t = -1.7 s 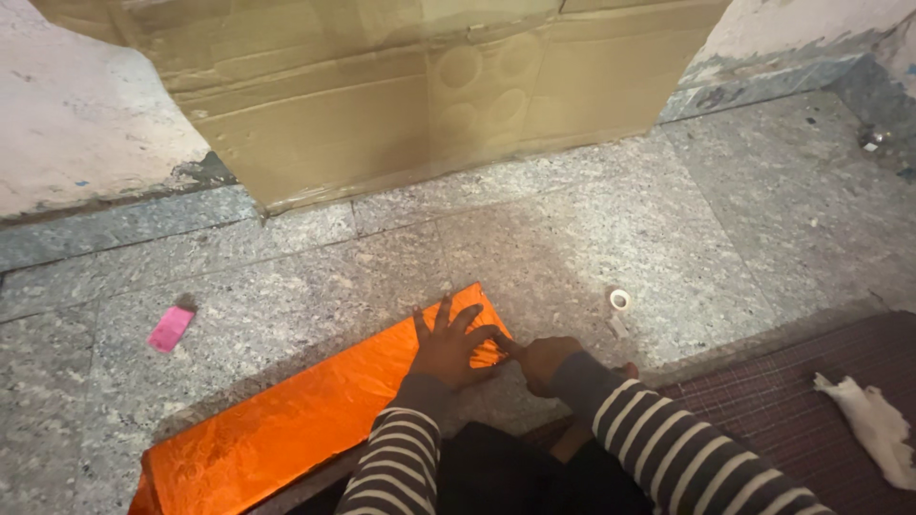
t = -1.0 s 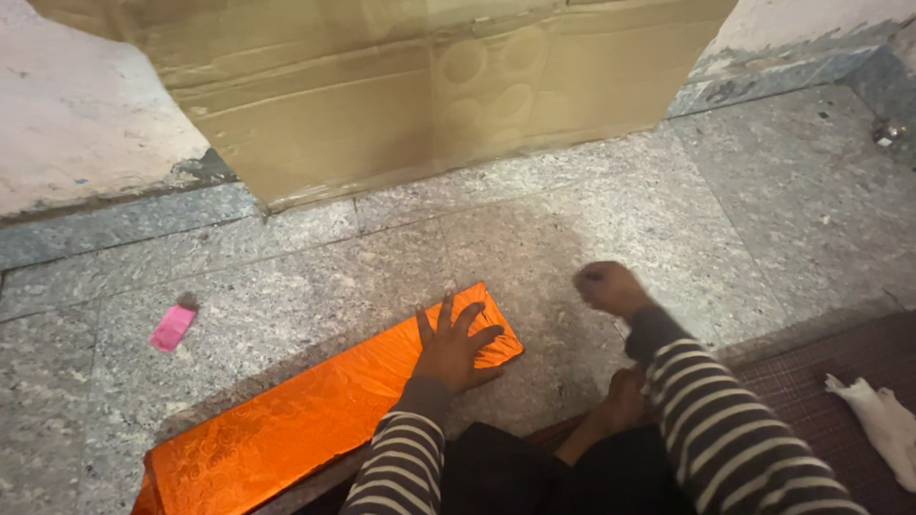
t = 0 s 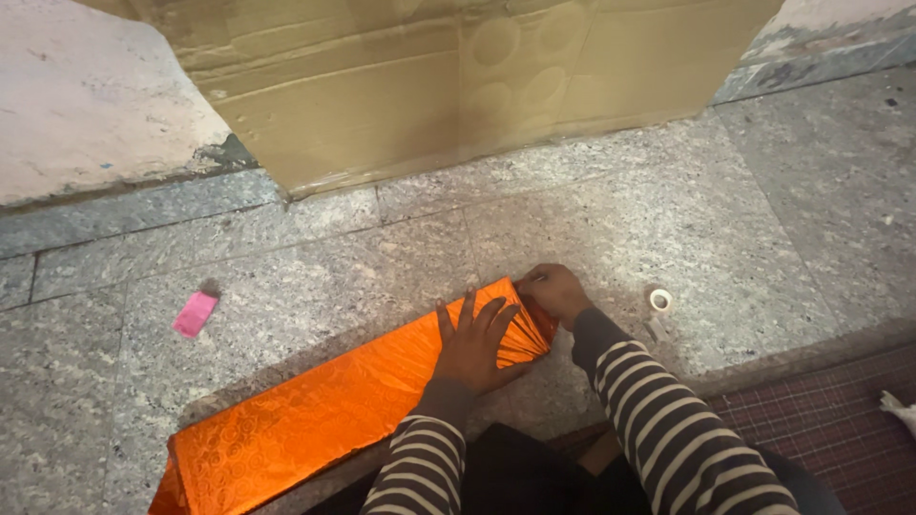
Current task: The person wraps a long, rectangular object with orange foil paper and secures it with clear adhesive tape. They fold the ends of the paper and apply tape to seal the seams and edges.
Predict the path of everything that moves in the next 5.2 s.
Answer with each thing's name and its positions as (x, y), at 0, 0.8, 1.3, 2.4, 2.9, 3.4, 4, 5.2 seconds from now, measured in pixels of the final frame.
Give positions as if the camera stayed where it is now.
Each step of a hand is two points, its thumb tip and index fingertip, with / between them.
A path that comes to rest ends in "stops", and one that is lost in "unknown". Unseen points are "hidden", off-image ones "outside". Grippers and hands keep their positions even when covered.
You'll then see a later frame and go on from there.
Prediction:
left hand: (527, 370)/(513, 304) (526, 365)/(515, 305) (530, 364)/(509, 303) (520, 358)/(511, 295) (523, 365)/(511, 306) (530, 363)/(514, 307) (527, 363)/(513, 319) (505, 380)/(522, 344)
right hand: (521, 286)/(520, 286) (521, 285)/(524, 285) (516, 288)/(524, 278) (506, 330)/(523, 277) (533, 328)/(529, 301) (570, 385)/(523, 333) (569, 377)/(523, 337) (673, 323)/(660, 306)

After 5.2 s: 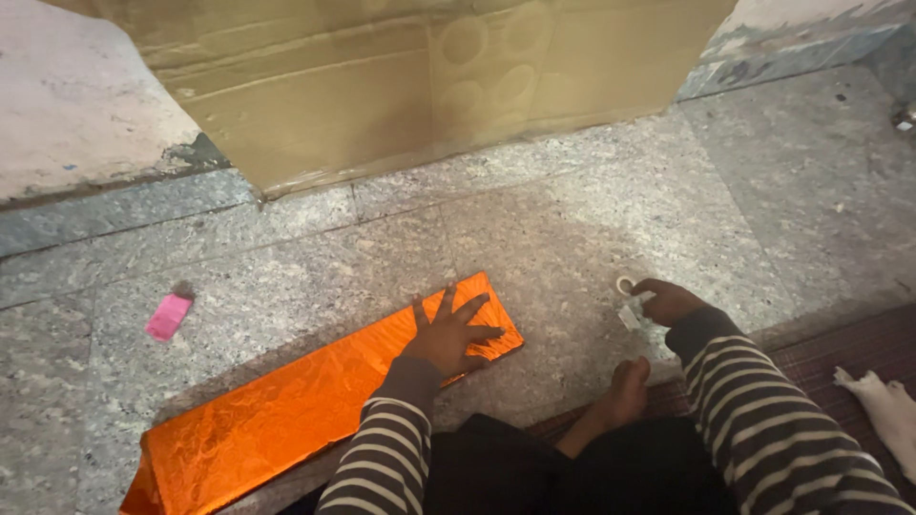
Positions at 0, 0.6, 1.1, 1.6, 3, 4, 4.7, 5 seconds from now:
small roll of clear tape: (625, 286) (620, 276) (586, 281) (533, 265) (495, 362) (474, 390) (479, 405) (490, 410)
small metal razor blade: (628, 318) (628, 318) hidden hidden hidden hidden hidden (522, 288)
left hand: (485, 371)/(500, 336) (488, 370)/(499, 338) (491, 364)/(498, 337) (496, 361)/(499, 338) (466, 356)/(465, 353) (465, 364)/(443, 353) (483, 384)/(447, 356) (497, 395)/(455, 361)
right hand: (646, 311)/(634, 296) (636, 299)/(619, 273) (597, 287)/(596, 283) (555, 268)/(546, 266) (499, 370)/(496, 363) (645, 246)/(644, 243) (596, 294)/(594, 291) (537, 289)/(528, 288)

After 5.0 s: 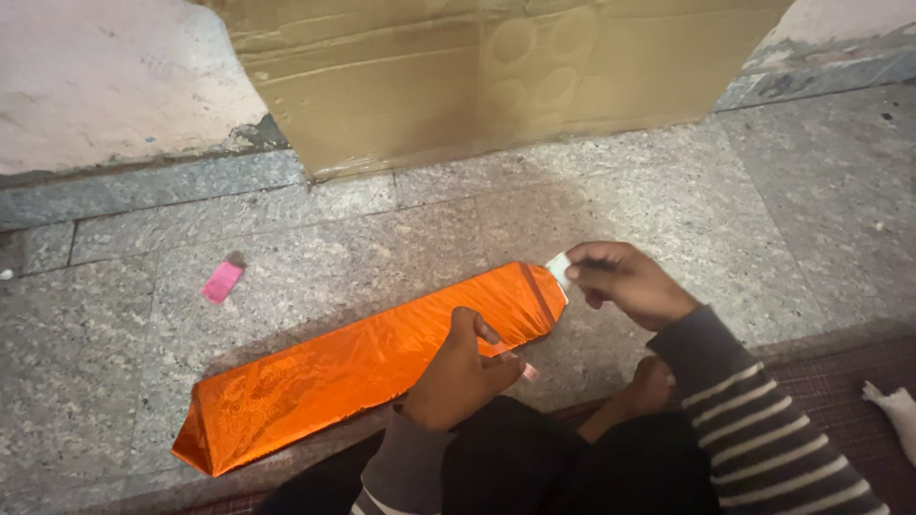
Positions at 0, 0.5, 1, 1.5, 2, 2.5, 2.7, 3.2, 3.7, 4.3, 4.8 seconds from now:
small roll of clear tape: (527, 370) (531, 374) (529, 377) (532, 377) (531, 383) (523, 371) (520, 369) (515, 359) (498, 318) (614, 287) (615, 279)
small metal razor blade: (558, 267) (494, 335) (499, 336) (490, 342) (500, 338) (633, 259) (645, 289) (638, 292) stops
left hand: (527, 369)/(487, 337) (530, 373)/(491, 339) (531, 372)/(493, 338) (531, 369)/(493, 336) (522, 373)/(498, 337) (513, 359)/(484, 317) (508, 360)/(478, 322) (511, 356)/(471, 310) (502, 326)/(446, 286) (472, 314)/(442, 284) (495, 320)/(465, 285)
right hand: (568, 275)/(558, 275) (526, 344)/(507, 337) (533, 349)/(511, 342) (526, 363)/(495, 348) (528, 353)/(506, 344) (643, 257)/(642, 254) (654, 287)/(651, 286) (664, 256)/(665, 252) (522, 324)/(507, 292) (609, 292)/(618, 287) (535, 296)/(564, 295)

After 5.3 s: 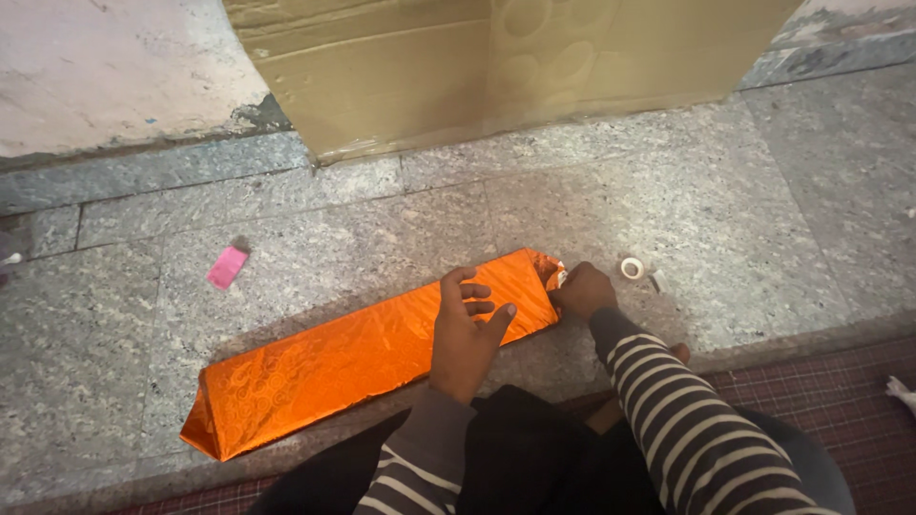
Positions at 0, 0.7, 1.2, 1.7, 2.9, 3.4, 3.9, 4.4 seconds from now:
long box wrapped in orange foil: (381, 346) (381, 347) (382, 348) (384, 346) (404, 320) (651, 206) (611, 270) (555, 234)
left hand: (512, 310)/(475, 271) (513, 309)/(470, 271) (514, 309)/(469, 271) (512, 321)/(475, 265) (472, 277)/(422, 227) (492, 373)/(236, 215) (514, 329)/(331, 270) (418, 259)/(304, 118)
right hand: (551, 294)/(574, 281) (551, 287)/(558, 292) (554, 275)/(564, 271) (546, 277)/(566, 260) (551, 255)/(578, 227) (788, 311)/outside (830, 327)/(913, 135) (756, 201)/(786, 108)

